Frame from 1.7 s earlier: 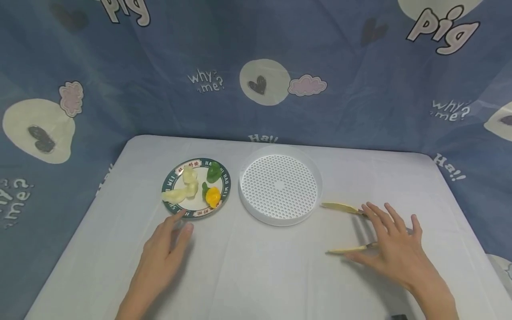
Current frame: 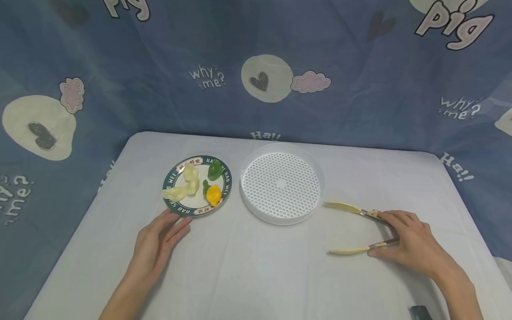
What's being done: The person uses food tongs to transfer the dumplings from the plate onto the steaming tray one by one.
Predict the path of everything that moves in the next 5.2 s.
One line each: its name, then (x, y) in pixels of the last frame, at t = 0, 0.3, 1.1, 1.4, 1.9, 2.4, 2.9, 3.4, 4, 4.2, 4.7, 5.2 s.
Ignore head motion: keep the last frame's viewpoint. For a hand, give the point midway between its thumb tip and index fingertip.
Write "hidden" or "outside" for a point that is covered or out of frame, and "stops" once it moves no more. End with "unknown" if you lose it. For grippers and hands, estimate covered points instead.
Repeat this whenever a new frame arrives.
metal food tongs with yellow tips: (366, 212) (367, 214) (370, 207) (367, 204) (342, 200) (315, 201) (294, 197) (279, 193) (257, 186) (253, 183) (246, 181) (242, 184)
right hand: (362, 231) (363, 233) (366, 230) (361, 228) (338, 225) (314, 226) (290, 219) (276, 215) (255, 203) (251, 200) (243, 196) (241, 195)

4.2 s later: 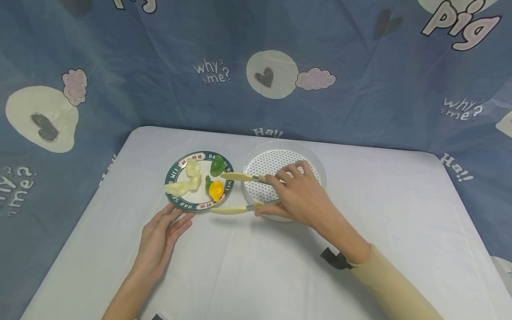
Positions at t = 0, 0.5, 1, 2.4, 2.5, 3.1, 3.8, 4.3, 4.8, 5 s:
metal food tongs with yellow tips: (257, 179) (250, 177) (246, 179) (248, 186) (250, 185) (277, 176) (296, 174) (296, 175) (291, 170) (285, 172)
yellow dumpling: (216, 190) (216, 190) (213, 192) (213, 190) (212, 190) (237, 174) (260, 171) (259, 172) (267, 189) (267, 189)
right hand: (253, 196) (246, 191) (244, 191) (246, 195) (248, 195) (273, 187) (295, 186) (293, 187) (286, 188) (282, 189)

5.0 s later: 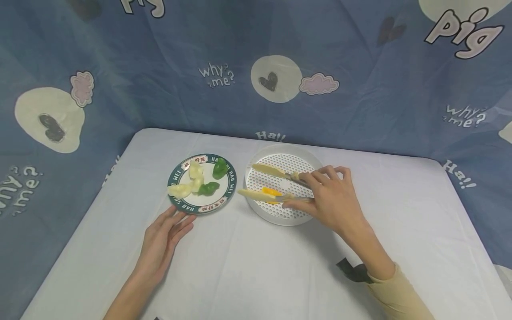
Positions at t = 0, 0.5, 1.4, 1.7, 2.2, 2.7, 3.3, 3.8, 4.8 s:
metal food tongs with yellow tips: (288, 176) (276, 175) (254, 180) (249, 180) (242, 181) (240, 182) (238, 186) (238, 185) (251, 183)
green dumpling: (209, 188) (209, 188) (209, 188) (209, 188) (209, 188) (209, 188) (209, 190) (208, 188) (220, 183)
right hand: (284, 192) (272, 192) (251, 194) (247, 193) (240, 192) (238, 191) (236, 192) (235, 192) (248, 191)

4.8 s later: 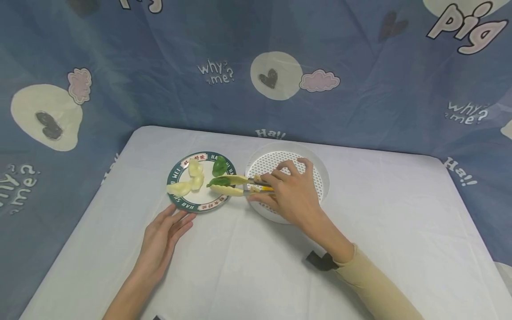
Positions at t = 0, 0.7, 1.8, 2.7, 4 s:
metal food tongs with yellow tips: (250, 181) (270, 173) (292, 165) (289, 161) (257, 158)
green dumpling: (220, 181) (238, 170) (261, 160) (267, 163) (267, 163)
right hand: (247, 189) (266, 181) (289, 175) (283, 176) (251, 171)

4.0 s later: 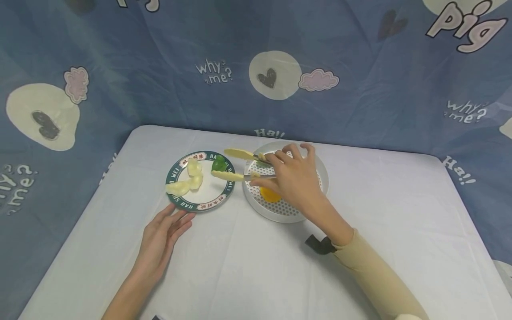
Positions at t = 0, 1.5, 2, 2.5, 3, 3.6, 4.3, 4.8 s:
metal food tongs with yellow tips: (256, 157) (245, 159) (245, 162) (248, 161) (259, 160) (277, 160) (291, 161) (291, 162)
green dumpling: (219, 164) (219, 164) (218, 168) (218, 165) (228, 162) (244, 158) (259, 159) (260, 160)
right hand: (250, 170) (241, 170) (240, 173) (243, 173) (254, 172) (271, 173) (285, 174) (285, 174)

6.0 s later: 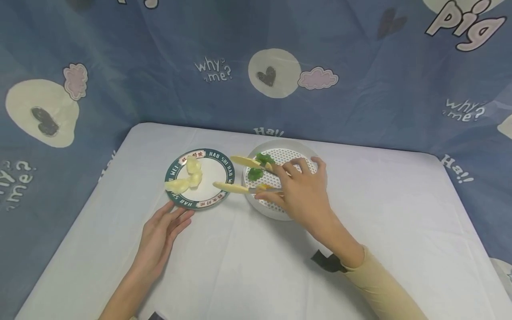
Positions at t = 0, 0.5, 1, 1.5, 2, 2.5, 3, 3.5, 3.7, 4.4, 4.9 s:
metal food tongs with yellow tips: (264, 166) (242, 173) (231, 174) (227, 173) (226, 173) (225, 176) (226, 176) (232, 174) (236, 173) (253, 168) (268, 164)
pale cream dumpling: (194, 180) (194, 180) (194, 180) (194, 180) (194, 180) (195, 183) (195, 184) (198, 180) (200, 177) (216, 171) (229, 164)
right hand: (255, 182) (237, 190) (226, 188) (224, 188) (223, 188) (222, 189) (222, 188) (229, 187) (232, 185) (248, 180) (262, 176)

